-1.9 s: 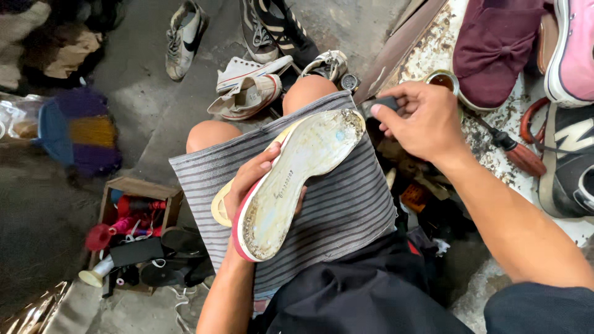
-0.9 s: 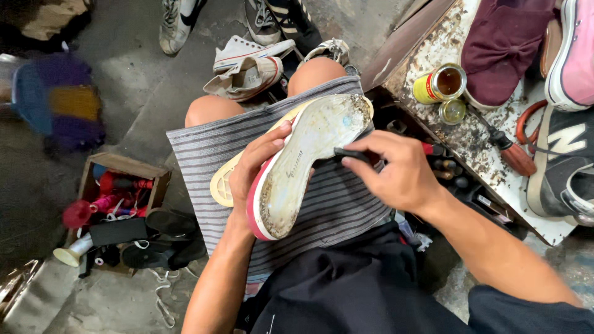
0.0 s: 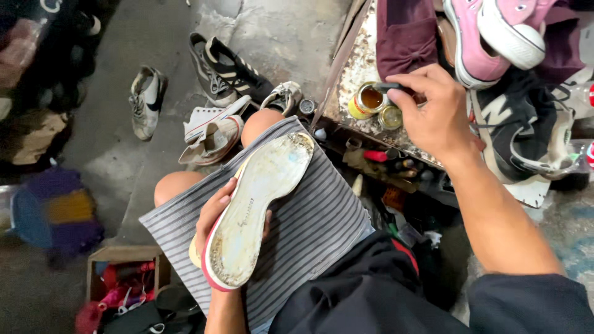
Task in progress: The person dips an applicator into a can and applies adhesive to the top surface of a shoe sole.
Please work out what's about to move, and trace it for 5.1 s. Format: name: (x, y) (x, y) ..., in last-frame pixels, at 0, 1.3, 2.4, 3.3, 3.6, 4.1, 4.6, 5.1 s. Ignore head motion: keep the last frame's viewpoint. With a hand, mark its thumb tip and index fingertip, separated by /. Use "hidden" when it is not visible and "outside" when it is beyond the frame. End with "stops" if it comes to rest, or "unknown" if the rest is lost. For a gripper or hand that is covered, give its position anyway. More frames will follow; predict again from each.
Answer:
small dark flat glue applicator: (387, 87) (318, 157) (298, 168) (313, 159) (306, 175) (319, 148) (279, 148) (274, 145)
left hand: (271, 224)/(222, 199) (266, 211)/(223, 193) (264, 208)/(228, 196) (267, 210)/(222, 196) (269, 215)/(224, 196) (270, 214)/(233, 205) (272, 218)/(234, 205) (267, 213)/(226, 203)
right hand: (392, 91)/(390, 77) (317, 163)/(315, 152) (294, 172)/(291, 162) (312, 159)/(311, 159) (306, 180)/(304, 173) (310, 146)/(313, 144) (276, 148)/(277, 145) (274, 147)/(275, 145)

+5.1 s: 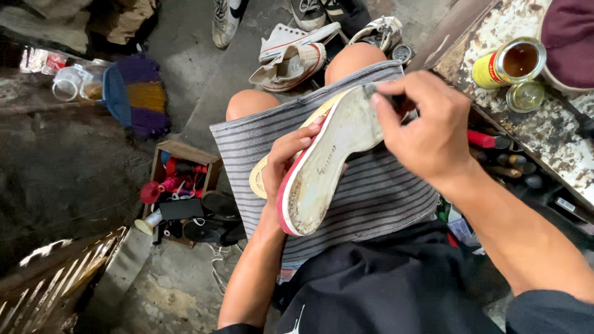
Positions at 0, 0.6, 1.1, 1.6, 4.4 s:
split shoe sole, red-white and tan layers: (329, 156) (313, 156) (298, 144) (320, 145) (360, 132)
small dark flat glue applicator: (379, 91) (340, 75) (343, 59) (382, 74) hidden
left hand: (343, 166)/(304, 143) (333, 173)/(294, 126) (342, 223)/(320, 196) (369, 191)/(320, 120) (393, 180)/(355, 131)
right hand: (379, 93)/(381, 91) (338, 179)/(326, 84) (333, 162)/(331, 74) (341, 164)/(359, 57) outside

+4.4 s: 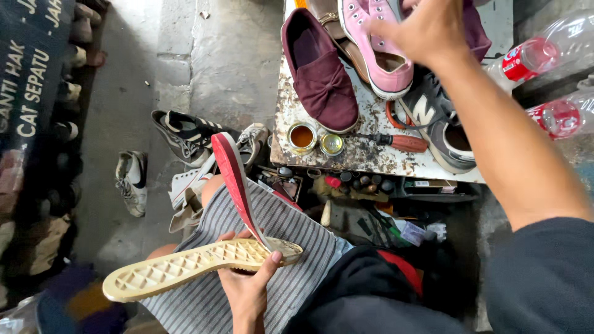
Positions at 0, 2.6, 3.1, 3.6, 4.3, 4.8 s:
split shoe sole, red-white and tan layers: (232, 237) (265, 221) (292, 169) (347, 54) (367, 56) (360, 61)
small dark flat glue applicator: hidden hidden hidden hidden (434, 22) (464, 3)
left hand: (276, 255)/(233, 236) (303, 244)/(262, 221) (322, 207)/(273, 164) (337, 78)/(327, 37) (345, 77)/(335, 58) (332, 66)/(318, 31)

